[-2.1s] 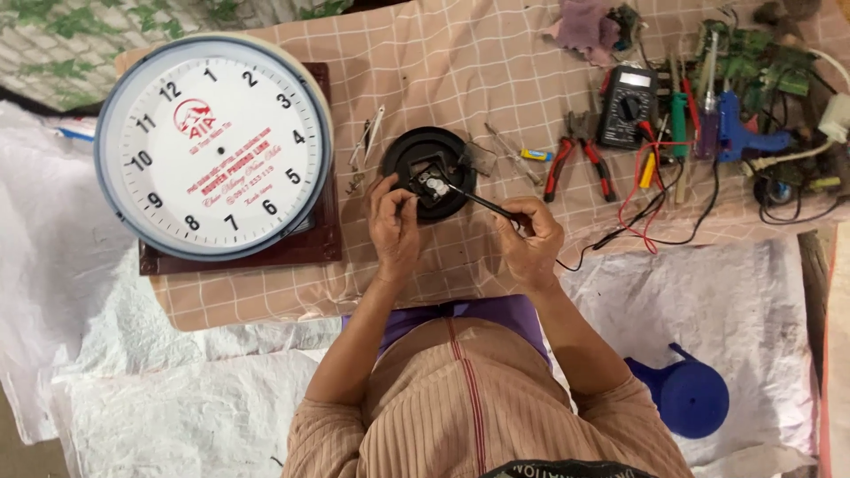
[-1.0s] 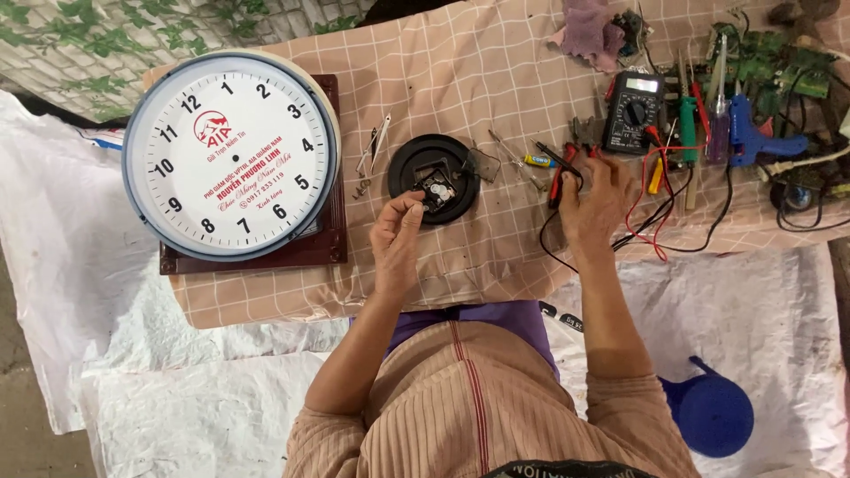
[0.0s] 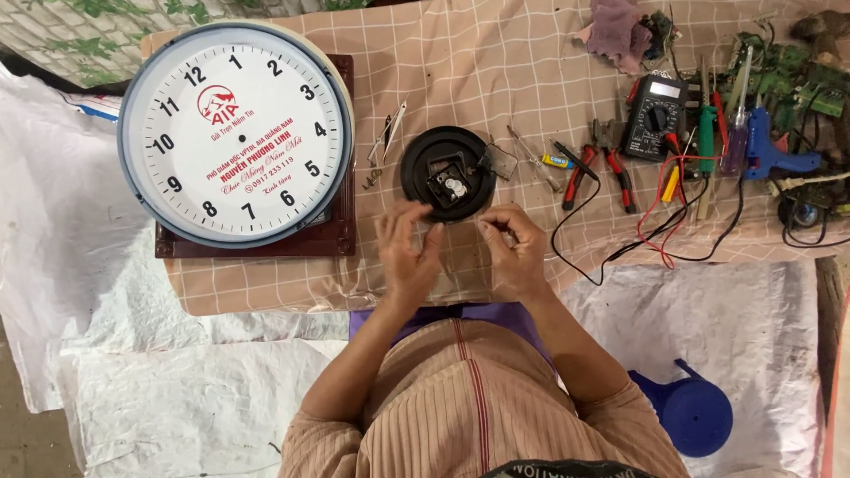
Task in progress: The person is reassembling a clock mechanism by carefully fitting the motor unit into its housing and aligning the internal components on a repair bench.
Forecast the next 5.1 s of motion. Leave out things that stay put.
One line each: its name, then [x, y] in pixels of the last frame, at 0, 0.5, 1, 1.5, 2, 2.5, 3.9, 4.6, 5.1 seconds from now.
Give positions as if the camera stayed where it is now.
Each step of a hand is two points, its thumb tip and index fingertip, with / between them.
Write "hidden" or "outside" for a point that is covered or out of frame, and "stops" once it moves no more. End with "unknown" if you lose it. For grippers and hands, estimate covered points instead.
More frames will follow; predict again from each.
tiny white gear: [479, 222] [457, 216] [455, 224] [463, 235] [466, 274] [464, 291] [458, 199] stops
left hand: [441, 222]/[431, 208] [449, 214]/[450, 216] [451, 212]/[454, 221] [463, 240]/[461, 234] [458, 275]/[455, 277] [452, 306]/[449, 297] [438, 207]/[431, 198] [446, 197]/[444, 192] [446, 199]/[443, 197]
right hand: [482, 219]/[480, 219] [462, 213]/[459, 217] [460, 217]/[458, 216] [467, 229]/[467, 225] [473, 270]/[476, 269] [474, 290]/[482, 283] [462, 199]/[460, 193] [457, 195]/[455, 189] [464, 196]/[459, 188]

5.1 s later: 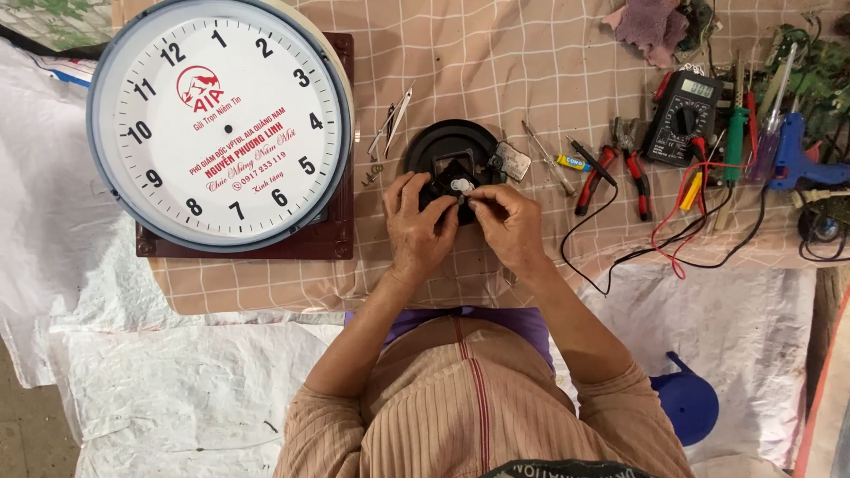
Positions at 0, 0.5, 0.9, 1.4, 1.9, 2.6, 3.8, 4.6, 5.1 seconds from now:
square black clock movement: [456, 182] [456, 185] [455, 185] [455, 185] [454, 184] [456, 187] [470, 201] stops
thin clear-handled screwdriver: [547, 157] [547, 157] [547, 157] [547, 157] [547, 157] hidden [509, 239] [509, 227] [516, 216]
left hand: [453, 202]/[451, 201] [447, 202]/[447, 201] [442, 215]/[442, 205] [445, 215]/[440, 203] [456, 215]/[429, 175] [459, 208]/[432, 172] [468, 219]/[449, 190] [471, 216]/[453, 188] [470, 217]/[455, 183]
right hand: [472, 200]/[468, 192] [481, 200]/[476, 193] [469, 214]/[458, 207] [471, 211]/[458, 207] [477, 208]/[473, 199] [551, 200]/[543, 189] [528, 249]/[515, 245] [522, 242]/[512, 234] [539, 219]/[522, 213]

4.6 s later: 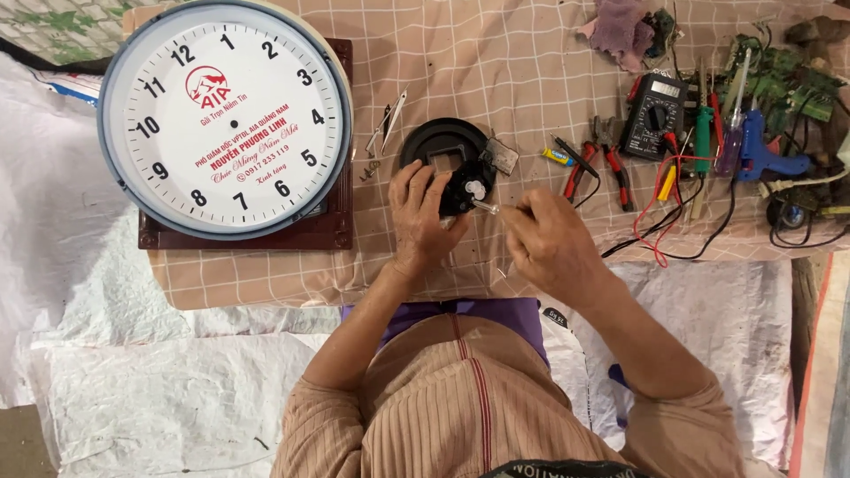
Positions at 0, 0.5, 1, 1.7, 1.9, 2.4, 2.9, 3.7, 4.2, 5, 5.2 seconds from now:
square black clock movement: [467, 189] [466, 189] [460, 188] [462, 188] [456, 188] [456, 192] [457, 191] [453, 177] [451, 167] [431, 165] [429, 166]
thin clear-handled screwdriver: [502, 211] [509, 198] [507, 200] [496, 208] [497, 211] [545, 172] [531, 160] stops
left hand: [465, 205]/[449, 176] [465, 207]/[451, 171] [461, 208]/[442, 171] [452, 207]/[450, 198] [454, 206]/[449, 211] [430, 200]/[435, 196] [444, 207]/[445, 166] [452, 194]/[439, 156] [453, 185]/[438, 147] [434, 188]/[408, 147] [433, 186]/[408, 147]
right hand: [515, 225]/[505, 217] [529, 200]/[513, 195] [525, 201]/[513, 192] [515, 211]/[507, 201] [512, 215]/[507, 205] [552, 186]/[549, 171] [543, 183]/[546, 168] [475, 197]/[479, 169] [478, 196]/[479, 176] [471, 214]/[460, 215] [478, 206]/[466, 206]

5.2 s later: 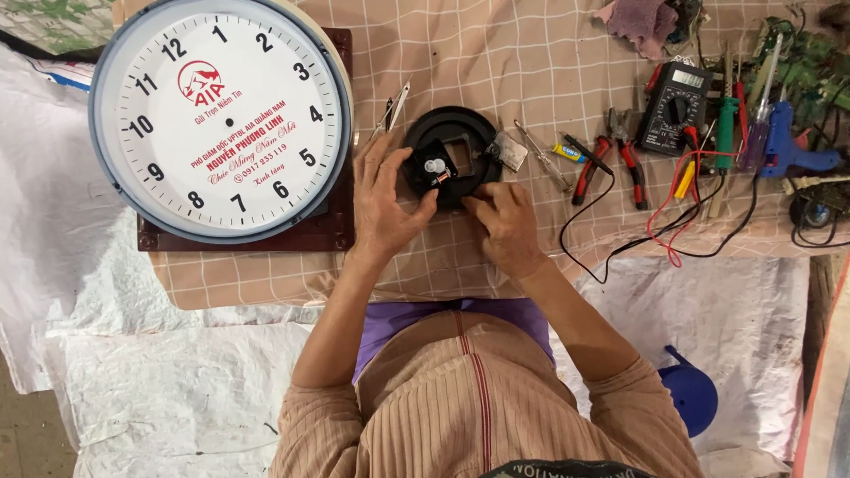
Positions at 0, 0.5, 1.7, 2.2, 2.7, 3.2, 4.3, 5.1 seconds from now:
square black clock movement: [432, 167] [444, 168] [428, 190] [438, 201] [432, 213] [440, 221] [441, 206] [468, 206]
tiny white gear: hidden hidden hidden [485, 216] [492, 214] [484, 196] [483, 190] [481, 229]
left hand: [436, 187]/[410, 148] [447, 189]/[424, 149] [432, 208]/[409, 172] [440, 218]/[419, 184] [433, 229]/[414, 195] [439, 237]/[426, 202] [442, 225]/[428, 185] [463, 217]/[468, 196]
right hand: [484, 206]/[471, 207] [471, 218]/[462, 215] [487, 213]/[482, 209] [486, 214]/[482, 207] [495, 209]/[492, 209] [494, 195]/[480, 184] [489, 185]/[481, 184] [485, 224]/[481, 223]

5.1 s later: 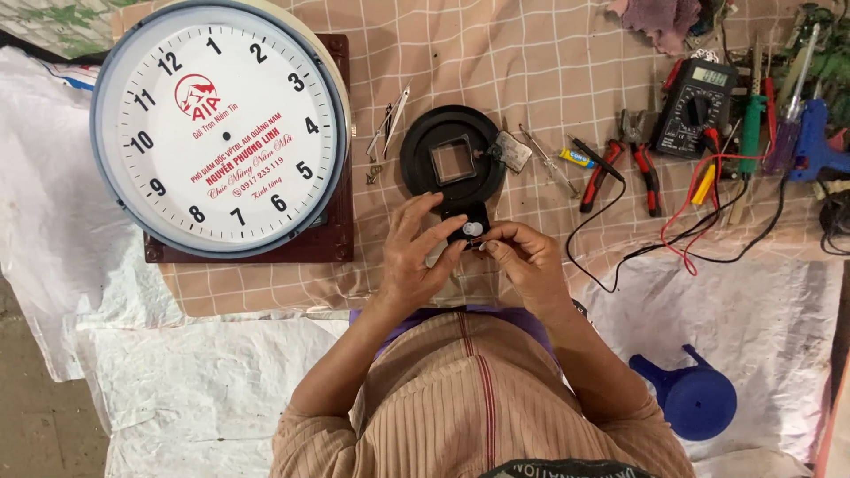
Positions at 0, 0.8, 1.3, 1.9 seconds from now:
square black clock movement: [466, 224] [465, 243] [459, 259] [460, 248]
tiny white gear: [481, 246] [481, 260] [476, 275] [479, 266]
left hand: [462, 236]/[465, 215] [457, 250]/[457, 233] [444, 267]/[440, 232] [446, 255]/[445, 230]
right hand: [485, 241]/[481, 240] [483, 254]/[481, 252] [477, 270]/[474, 267] [481, 266]/[479, 261]

